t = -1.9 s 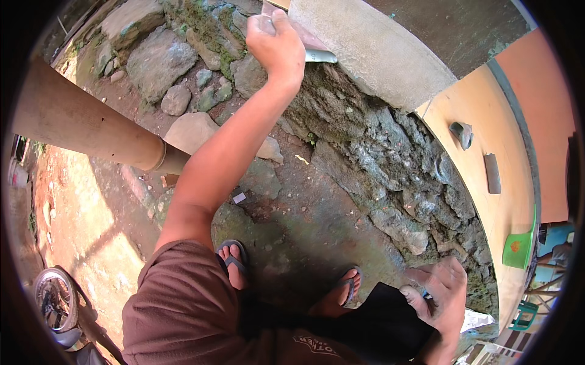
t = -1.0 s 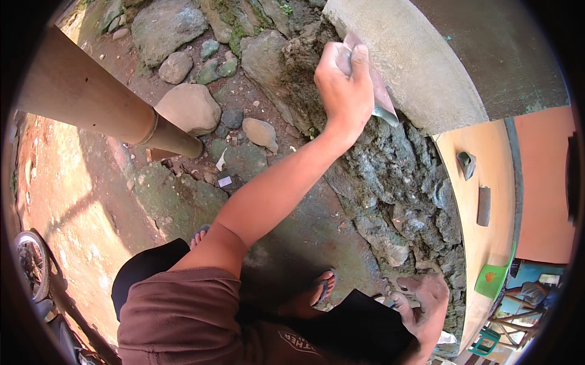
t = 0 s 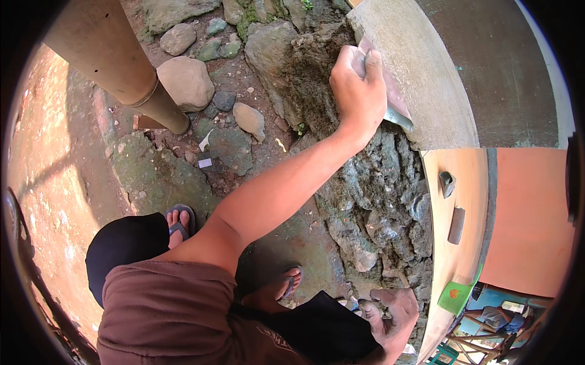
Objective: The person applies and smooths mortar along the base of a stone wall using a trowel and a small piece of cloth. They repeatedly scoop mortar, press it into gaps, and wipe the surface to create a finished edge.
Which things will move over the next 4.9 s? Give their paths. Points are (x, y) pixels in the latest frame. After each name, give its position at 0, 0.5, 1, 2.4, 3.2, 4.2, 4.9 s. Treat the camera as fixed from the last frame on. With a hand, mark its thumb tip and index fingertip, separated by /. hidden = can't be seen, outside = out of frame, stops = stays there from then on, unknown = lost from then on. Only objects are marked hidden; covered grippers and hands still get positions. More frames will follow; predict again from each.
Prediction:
folded pink and teal sandpaper sheet: (388, 88) (374, 72) (376, 62) (379, 67) (377, 63) (374, 69) (389, 108)
left hand: (376, 53)/(372, 66) (362, 35)/(356, 44) (354, 24)/(353, 38) (365, 30)/(359, 39) (362, 22)/(355, 32) (364, 32)/(356, 41) (384, 68)/(377, 80)

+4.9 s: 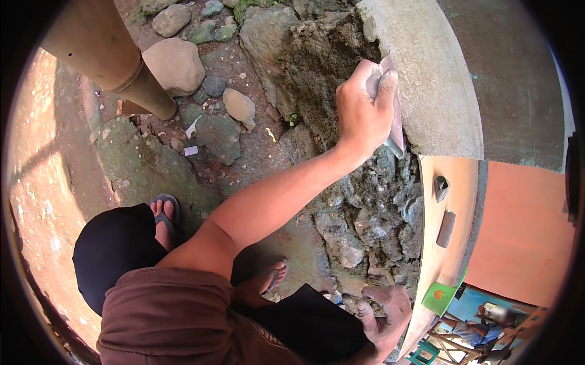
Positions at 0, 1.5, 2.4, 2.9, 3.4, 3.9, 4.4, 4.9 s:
folded pink and teal sandpaper sheet: (394, 108) (388, 73) (383, 92) (388, 99) (388, 81) (386, 79) (397, 106) (387, 71)
left hand: (394, 65)/(385, 77) (372, 34)/(370, 51) (380, 52)/(369, 59) (386, 59)/(374, 67) (383, 45)/(372, 57) (378, 41)/(373, 54) (384, 64)/(380, 77) (370, 36)/(370, 50)

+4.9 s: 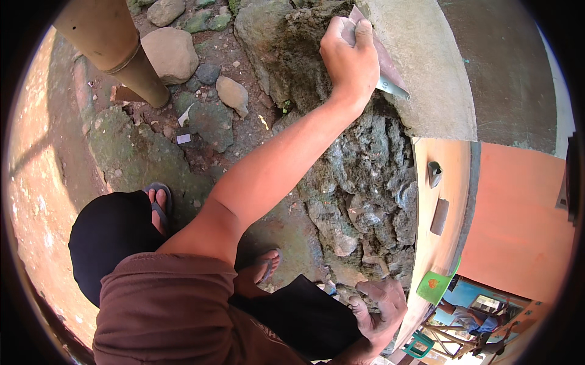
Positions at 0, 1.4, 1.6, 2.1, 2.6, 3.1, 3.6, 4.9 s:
folded pink and teal sandpaper sheet: (384, 60) (357, 128) (334, 117) (375, 40) (392, 30) (379, 29) (378, 5) (382, 54)
left hand: (368, 26)/(367, 39) (355, 130)/(352, 143) (331, 117)/(335, 128) (220, 75)/(233, 71) (221, 77)/(235, 75) (215, 83)/(228, 78) (218, 80)/(230, 76) (251, 82)/(265, 83)
right hand: (346, 299)/(363, 286) (355, 183)/(358, 149) (343, 157)/(337, 122) (377, 58)/(369, 34) (391, 58)/(386, 32) (384, 50)/(377, 27) (389, 27)/(378, 6) (393, 71)/(384, 48)

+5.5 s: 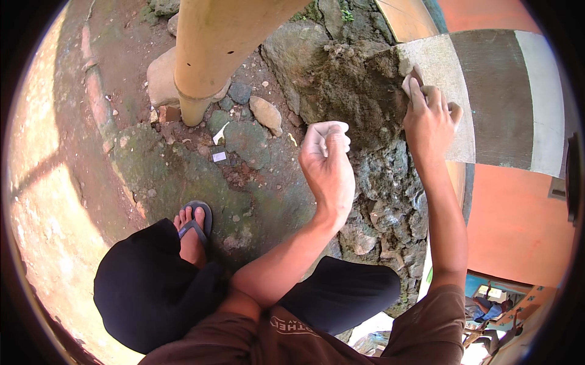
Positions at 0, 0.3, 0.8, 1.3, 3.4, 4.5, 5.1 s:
folded pink and teal sandpaper sheet: (412, 82) (403, 41) (403, 75) (410, 82) (373, 162) (407, 87) (405, 117)
left hand: (335, 127)/(344, 128) (350, 138)/(357, 140) (352, 138)/(360, 140) (344, 133)/(353, 138) (362, 138)/(355, 140) (419, 97)/(413, 90) (425, 128)/(421, 120)
right hand: (414, 90)/(411, 73) (408, 60)/(404, 45) (412, 92)/(405, 73) (419, 105)/(412, 84) (491, 330)/(488, 322) (452, 262)/(451, 267) (444, 259)/(441, 261)

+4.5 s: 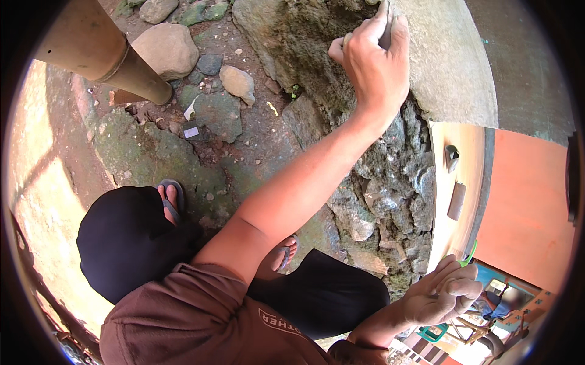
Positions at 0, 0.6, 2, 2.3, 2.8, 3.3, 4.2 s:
folded pink and teal sandpaper sheet: (388, 26) (390, 65) (392, 28) (382, 16) (392, 33) (395, 44) (381, 15)
left hand: (406, 36)/(398, 31) (421, 79)/(415, 69) (410, 49)/(401, 22) (405, 34)/(403, 23) (405, 43)/(404, 37) (402, 56)/(400, 37) (405, 45)/(409, 47)
right hand: (452, 282)/(449, 288) (438, 278)/(435, 277) (405, 262)/(408, 268) (403, 263)/(405, 269) (401, 262)/(406, 265) (401, 259)/(406, 263) (395, 267)/(401, 268)

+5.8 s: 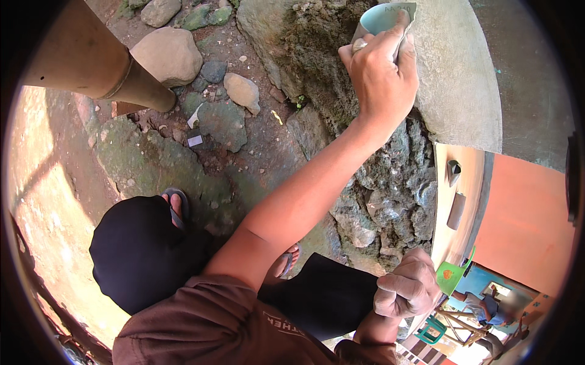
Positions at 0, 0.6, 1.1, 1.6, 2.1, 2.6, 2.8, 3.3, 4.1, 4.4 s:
folded pink and teal sandpaper sheet: (386, 24) (375, 29) (388, 25) (381, 32) (376, 27) (377, 31) (385, 32) (392, 38) (394, 29) (401, 39)
left hand: (407, 42)/(405, 23) (386, 32)/(385, 11) (393, 35)/(401, 31) (399, 43)/(399, 31) (394, 35)/(395, 24) (396, 38)/(396, 28) (407, 40)/(411, 33) (410, 41)/(418, 37) (405, 38)/(410, 32) (406, 40)/(415, 38)
right hand: (381, 271)/(382, 276) (377, 279)/(380, 282) (367, 289)/(369, 293) (354, 309)/(366, 302) (357, 312)/(369, 307) (354, 318)/(366, 307) (354, 316)/(365, 308) (353, 315)/(364, 309) (355, 306)/(366, 299) (350, 318)/(361, 311)

